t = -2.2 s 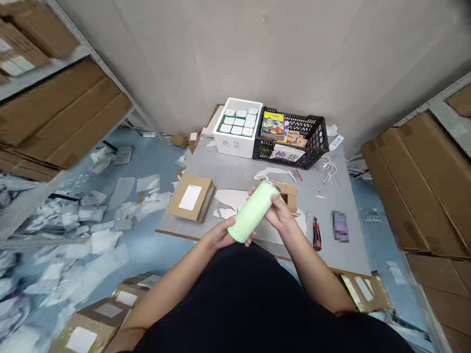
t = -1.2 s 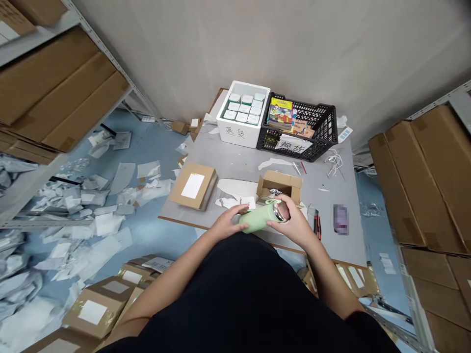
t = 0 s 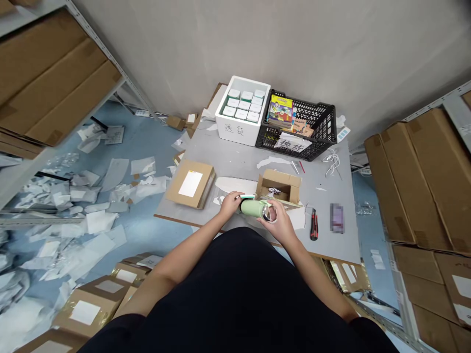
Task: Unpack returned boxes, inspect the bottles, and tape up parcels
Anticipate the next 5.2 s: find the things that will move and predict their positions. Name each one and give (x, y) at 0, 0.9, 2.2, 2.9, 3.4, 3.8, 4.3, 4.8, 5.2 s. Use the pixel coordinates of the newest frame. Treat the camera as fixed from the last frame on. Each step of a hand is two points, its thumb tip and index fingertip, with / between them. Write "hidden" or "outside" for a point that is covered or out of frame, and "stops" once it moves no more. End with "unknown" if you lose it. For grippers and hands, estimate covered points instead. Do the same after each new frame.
light green bottle: (255, 208) (243, 206) hidden hidden hidden hidden hidden hidden hidden
small white and green product box: (245, 199) (244, 199) (248, 203) (247, 203) (246, 204) (245, 203) (243, 203) (235, 166) (235, 91)
left hand: (242, 197)/(246, 198) (242, 195)/(239, 201) (244, 213)/(246, 204) (244, 213)/(245, 206) (243, 216)/(245, 210) (244, 209)/(242, 198) (242, 207)/(236, 196) (230, 168)/(227, 157) (226, 87)/(225, 79)
right hand: (259, 218)/(266, 202) (244, 213)/(241, 200) (252, 210)/(249, 200) (251, 208)/(250, 202) (253, 211)/(251, 207) (248, 212)/(249, 198) (248, 212)/(249, 195) (237, 174)/(243, 159) (232, 92)/(239, 83)

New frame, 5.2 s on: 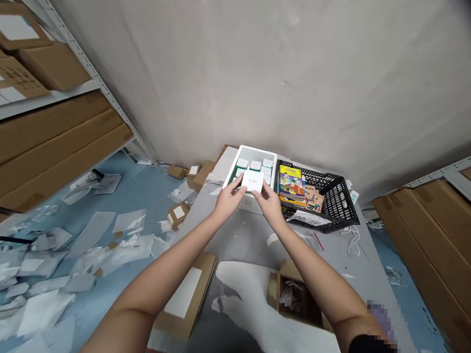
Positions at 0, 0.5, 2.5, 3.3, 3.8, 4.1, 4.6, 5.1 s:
small white and green product box: (252, 181) (259, 136) (258, 157) stops
open cardboard box with paper scraps: (298, 297) (298, 297) (295, 304) outside outside hidden hidden hidden
left hand: (246, 188)/(244, 174) (255, 137)/(255, 130) (275, 313)/(281, 305) outside outside unknown
right hand: (253, 192)/(258, 177) (257, 138)/(259, 133) (321, 340)/(319, 328) outside unknown

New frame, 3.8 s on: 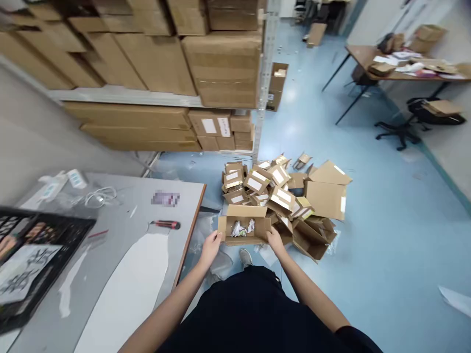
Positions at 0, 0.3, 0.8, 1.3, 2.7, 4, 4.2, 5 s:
open cardboard box with paper scraps: (244, 227) (289, 191) (290, 200) hidden hidden hidden hidden hidden
taped cardboard parcel with white labels: outside outside outside outside outside (137, 291) (136, 292) (119, 287)
left hand: (224, 231)/(225, 232) (268, 191)/(269, 187) (257, 221)/(258, 218) (192, 276)/(193, 269) outside outside outside/(59, 350) outside/(48, 351)

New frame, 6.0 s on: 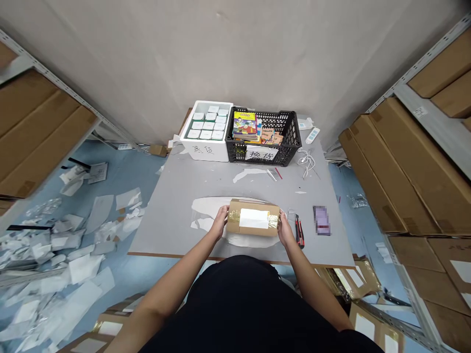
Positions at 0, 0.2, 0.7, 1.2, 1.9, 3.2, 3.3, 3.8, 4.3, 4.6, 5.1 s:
taped cardboard parcel with white labels: (253, 219) (251, 224) (250, 219) (249, 210) (242, 214) (252, 221) (254, 220) (248, 217) (261, 221) (255, 221) (256, 222)
left hand: (225, 207)/(231, 206) (227, 216)/(227, 213) (225, 212)/(225, 207) (228, 218)/(227, 211) (226, 214)/(224, 207) (229, 220)/(227, 215) (232, 221)/(230, 217) (228, 218)/(227, 209) (237, 226)/(236, 220) (235, 227)/(233, 223) (238, 234)/(237, 222)
right hand: (283, 212)/(275, 208) (279, 218)/(276, 214) (277, 214)/(272, 213) (259, 221)/(256, 211) (261, 217)/(260, 205) (266, 224)/(268, 215) (268, 224)/(271, 215) (258, 225)/(253, 217) (287, 222)/(284, 218) (273, 226)/(276, 218) (297, 236)/(302, 232)

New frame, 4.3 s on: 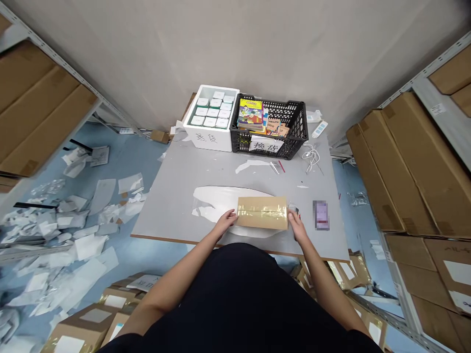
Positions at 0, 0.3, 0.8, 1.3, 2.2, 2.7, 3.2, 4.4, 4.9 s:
red and black utility knife: (297, 213) (297, 213) (309, 223) (310, 219) (247, 230) (252, 219) (287, 216) (371, 233) (379, 238)
left hand: (238, 216)/(237, 210) (236, 217)/(234, 213) (239, 224)/(238, 212) (246, 237)/(254, 224) (246, 240)/(252, 224) (250, 236)/(252, 222) (250, 235)/(252, 222) (252, 231)/(255, 221) (255, 229)/(266, 208)
right hand: (288, 215)/(285, 211) (273, 218)/(276, 210) (296, 229)/(301, 226) (288, 223)/(289, 213) (257, 215)/(245, 211) (261, 214)/(248, 210) (294, 218)/(275, 215) (319, 235)/(308, 221) (298, 235)/(297, 224)

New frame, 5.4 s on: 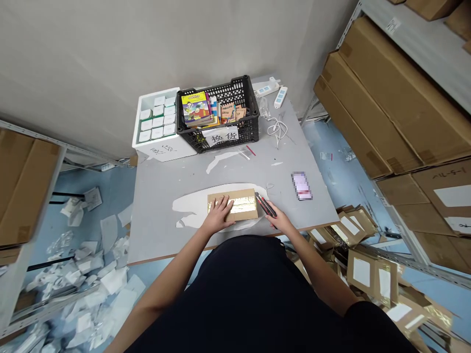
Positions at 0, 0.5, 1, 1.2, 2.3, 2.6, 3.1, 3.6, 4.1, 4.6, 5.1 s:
red and black utility knife: (266, 206) (268, 210) (269, 212) (269, 213) (270, 222) (268, 226) (270, 213) (249, 182) (260, 208) (257, 185) (264, 206)
right hand: (266, 217)/(266, 201) (270, 220)/(267, 202) (272, 223)/(268, 204) (271, 225)/(268, 206) (272, 233)/(270, 214) (269, 238)/(266, 219) (267, 219)/(269, 217) (245, 189)/(248, 186) (256, 213)/(260, 211) (254, 193)/(256, 190) (265, 215)/(266, 201)

